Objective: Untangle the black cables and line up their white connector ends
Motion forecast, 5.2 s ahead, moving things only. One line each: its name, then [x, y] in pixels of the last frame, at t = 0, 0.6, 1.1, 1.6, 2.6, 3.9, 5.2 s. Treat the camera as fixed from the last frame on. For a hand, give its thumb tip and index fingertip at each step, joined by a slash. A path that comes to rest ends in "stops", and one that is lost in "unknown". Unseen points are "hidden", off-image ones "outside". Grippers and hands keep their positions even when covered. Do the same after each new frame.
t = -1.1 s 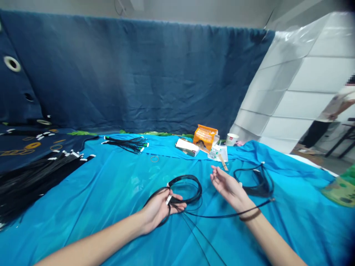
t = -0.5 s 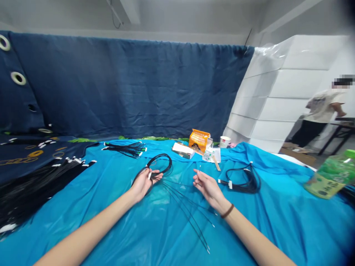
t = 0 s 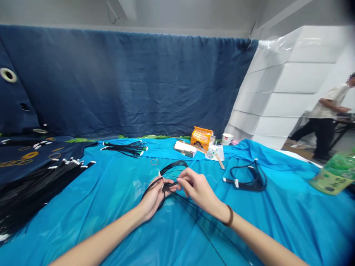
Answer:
black cable bundle with white connectors: [168, 180] [174, 183] [173, 184] [173, 186] [165, 174] [167, 176] [173, 180]
left hand: [166, 178]/[170, 181] [169, 182]/[173, 186] [170, 183]/[173, 187] [170, 186]/[175, 187] [159, 173]/[162, 176] [162, 175]/[163, 178] [165, 178]/[167, 181]
right hand: [179, 178]/[179, 181] [177, 187]/[173, 187] [178, 189]/[174, 190] [179, 190]/[175, 191] [185, 181]/[176, 173] [188, 179]/[184, 178] [177, 194]/[172, 192]

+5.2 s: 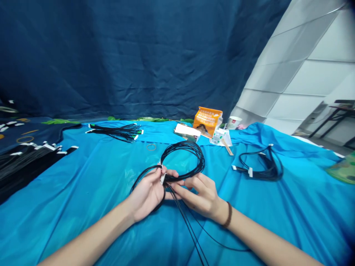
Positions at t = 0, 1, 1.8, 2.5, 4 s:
black cable bundle with white connectors: [175, 171] [176, 172] [177, 173] [171, 171] [176, 180]
left hand: [164, 168]/[166, 173] [167, 169]/[169, 173] [166, 171]/[168, 175] [161, 171]/[165, 172] [173, 182]/[175, 178]
right hand: [180, 190]/[173, 187] [181, 192]/[175, 190] [181, 198]/[174, 193] [181, 189]/[174, 187] [186, 184]/[182, 185]

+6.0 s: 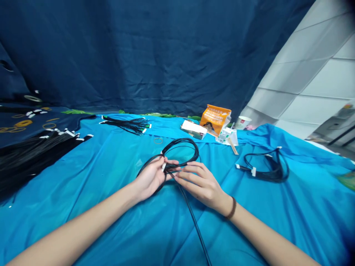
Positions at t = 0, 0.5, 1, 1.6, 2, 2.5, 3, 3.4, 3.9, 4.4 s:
black cable bundle with white connectors: [173, 161] [173, 161] [176, 165] [180, 169] stops
left hand: [166, 158]/[168, 161] [165, 157]/[167, 161] [172, 160]/[175, 165] [177, 170]/[179, 172] [177, 170]/[178, 174] [178, 170]/[175, 176] [176, 168]/[179, 171] [175, 166]/[179, 170] [176, 166]/[178, 170] [178, 166]/[178, 172]
right hand: [182, 184]/[174, 180] [190, 166]/[186, 165] [204, 157]/[203, 158] [188, 177]/[186, 184] [187, 177]/[186, 183] [189, 176]/[188, 184] [186, 175]/[183, 181] [185, 178]/[181, 180] [184, 178]/[181, 182] [181, 180]/[181, 185]

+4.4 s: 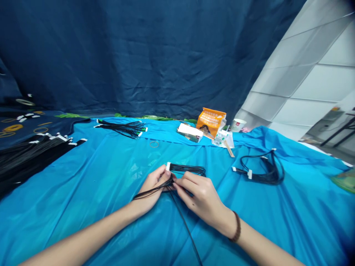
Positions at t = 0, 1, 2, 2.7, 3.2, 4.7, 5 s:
right hand: [177, 185]/[176, 191] [175, 190]/[173, 193] [174, 192]/[175, 197] [174, 192]/[175, 197] [174, 192]/[175, 197] [172, 197]/[172, 199] [172, 197]/[172, 198]

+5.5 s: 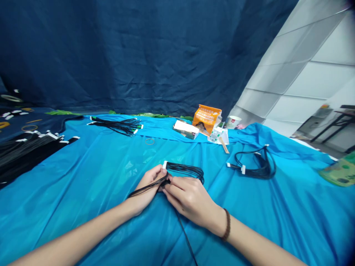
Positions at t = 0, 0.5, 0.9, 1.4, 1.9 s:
left hand: [168, 169]/[170, 177] [169, 169]/[171, 178] [171, 171]/[174, 182] [167, 169]/[170, 174] [162, 165]/[164, 170]
right hand: [166, 192]/[166, 195] [166, 193]/[167, 196] [162, 203]/[167, 208] [167, 192]/[169, 194] [184, 171]/[179, 165]

